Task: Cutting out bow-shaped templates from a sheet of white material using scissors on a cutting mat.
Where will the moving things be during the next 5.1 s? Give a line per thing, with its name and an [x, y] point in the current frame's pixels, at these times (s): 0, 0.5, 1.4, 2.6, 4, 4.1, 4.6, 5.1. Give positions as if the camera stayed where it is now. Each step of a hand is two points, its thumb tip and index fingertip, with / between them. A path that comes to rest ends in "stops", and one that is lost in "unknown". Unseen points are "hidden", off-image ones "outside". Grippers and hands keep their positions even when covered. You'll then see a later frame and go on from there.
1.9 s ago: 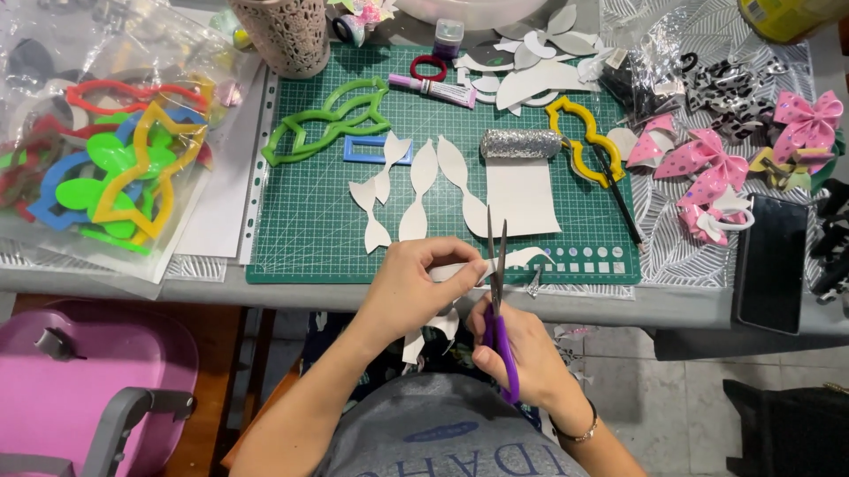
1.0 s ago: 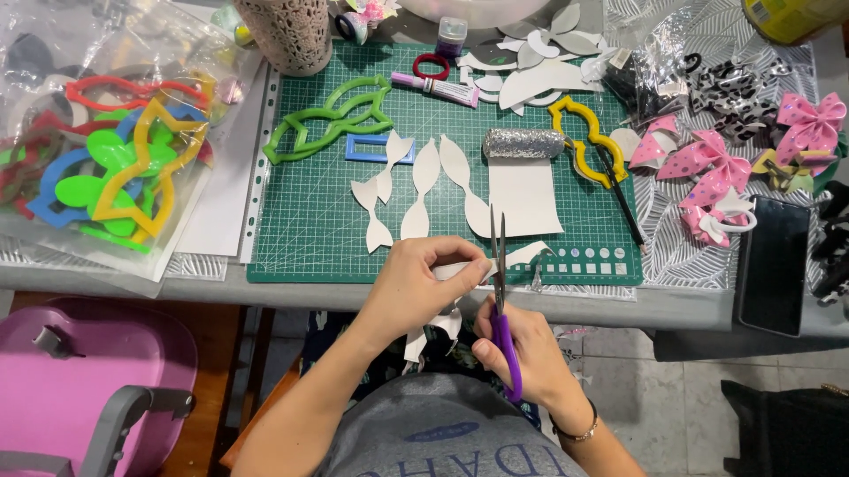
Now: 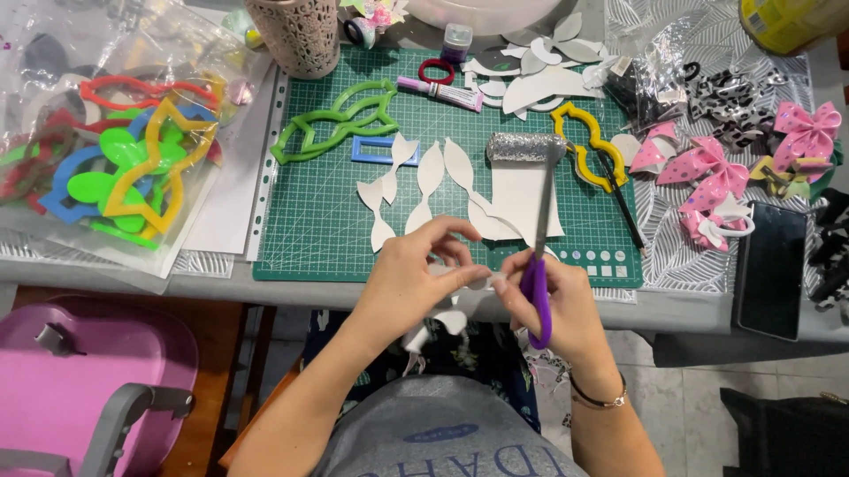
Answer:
purple-handled scissors: [539, 252] [565, 263] [513, 336] [498, 340] stops
white sheet with bow-shaped cutouts: [448, 294] [456, 258] [456, 248] [457, 251] [460, 252] [460, 254] [462, 260] [462, 261]
left hand: [489, 273]/[480, 240] [496, 316]/[500, 290] [478, 284]/[473, 292] [482, 291]/[475, 300] [483, 283]/[482, 290] [484, 287]/[483, 294] stops
right hand: [495, 286]/[501, 280] [507, 297]/[515, 303] [492, 377]/[496, 372] [477, 372]/[486, 374] [476, 373]/[494, 383] stops

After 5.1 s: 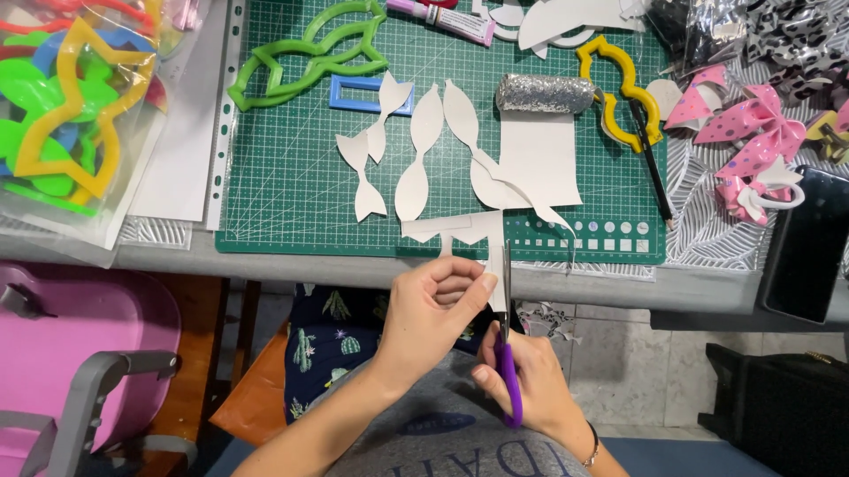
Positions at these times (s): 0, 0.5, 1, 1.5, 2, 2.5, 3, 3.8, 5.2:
purple-handled scissors: [505, 331] [507, 329] [508, 328] [509, 326] [512, 324] [516, 329] [527, 327] [529, 307] [580, 240]
white sheet with bow-shaped cutouts: [464, 240] [468, 250] [468, 250] [474, 250] [476, 255] [482, 250] [477, 256] [469, 264] [486, 278]
short jagged white offcut: hidden hidden hidden hidden hidden hidden [485, 226] [488, 224] [471, 192]
left hand: [491, 280]/[488, 285] [497, 280]/[495, 287] [496, 280]/[497, 285] [500, 278]/[499, 281] [502, 281]/[500, 287] [500, 282]/[497, 280] [489, 278]/[482, 291] [488, 272]/[474, 277] [482, 269]/[479, 268]
right hand: [476, 366]/[492, 371] [478, 366]/[492, 363] [479, 363]/[496, 368] [480, 361]/[494, 364] [482, 358]/[498, 361] [492, 373]/[499, 367] [521, 381]/[537, 372] [524, 366]/[547, 346] [517, 279]/[546, 279]

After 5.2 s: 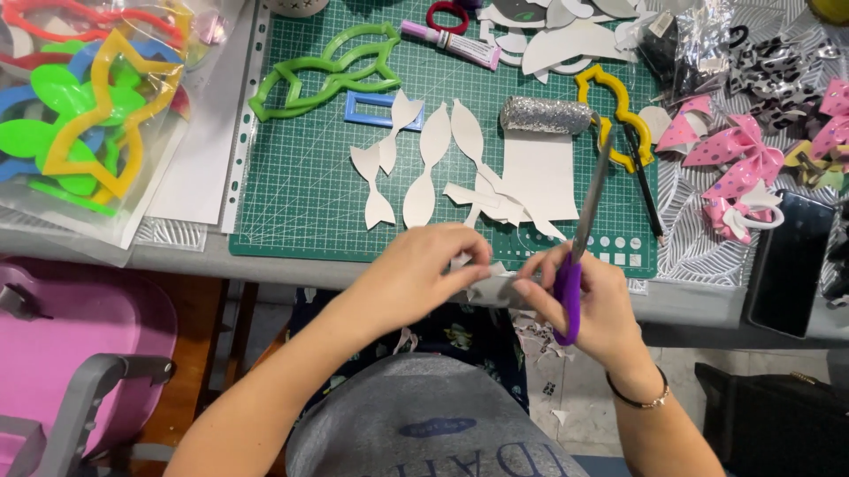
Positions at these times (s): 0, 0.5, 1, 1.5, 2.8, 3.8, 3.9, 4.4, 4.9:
purple-handled scissors: [577, 249] [575, 251] [550, 282] [501, 322] stops
white sheet with bow-shaped cutouts: [488, 284] [479, 257] [489, 240] [495, 242] [496, 241] [501, 249] [501, 249] [497, 255] [491, 255]
narrow white rectangular strip: hidden hidden hidden hidden [490, 257] [493, 266] [493, 268] [498, 283] [496, 284]
left hand: [485, 274]/[482, 273] [491, 260]/[479, 214] [488, 260]/[483, 265] [490, 268]/[487, 276] [488, 256]/[487, 261] [490, 269]/[488, 276] [492, 268]/[486, 264] [494, 268]/[491, 273] [491, 268]/[486, 273]
right hand: [517, 285]/[544, 286] [497, 275]/[535, 288] [516, 321]/[518, 321] [477, 366]/[486, 345] [473, 362]/[494, 355] [471, 359]/[496, 356] [471, 360]/[496, 358] [476, 361]/[490, 349] [473, 353]/[495, 353]

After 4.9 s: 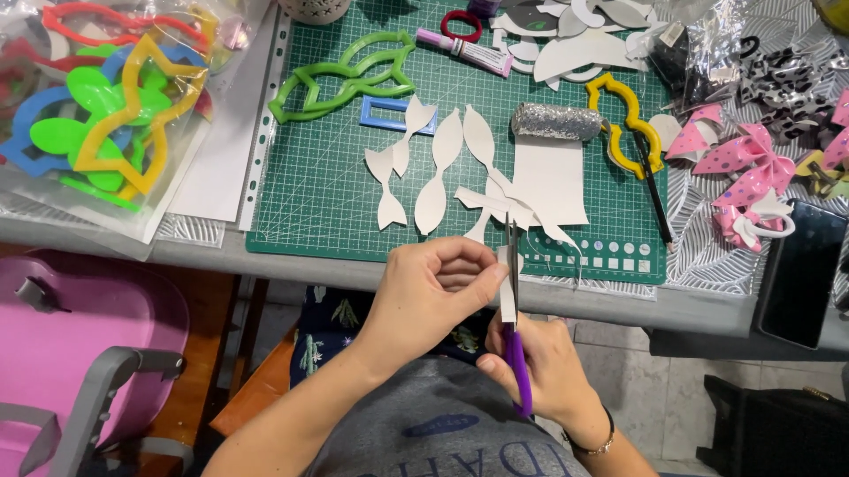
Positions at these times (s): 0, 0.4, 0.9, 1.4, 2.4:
purple-handled scissors: [513, 319] [525, 328] [541, 340] [609, 364] [608, 325]
white sheet with bow-shaped cutouts: [501, 260] [476, 236] [477, 240] [475, 253] [475, 253]
narrow white rectangular strip: [507, 288] [521, 313] [541, 326] [541, 361] hidden
left hand: [503, 271]/[497, 276] [523, 281]/[520, 288] [544, 294]/[540, 300] [556, 342]/[549, 344] [480, 213]/[471, 204]
right hand: [483, 355]/[505, 356] [495, 364]/[506, 359] [507, 373]/[517, 372] [570, 390]/[570, 388] [549, 340]/[568, 357]

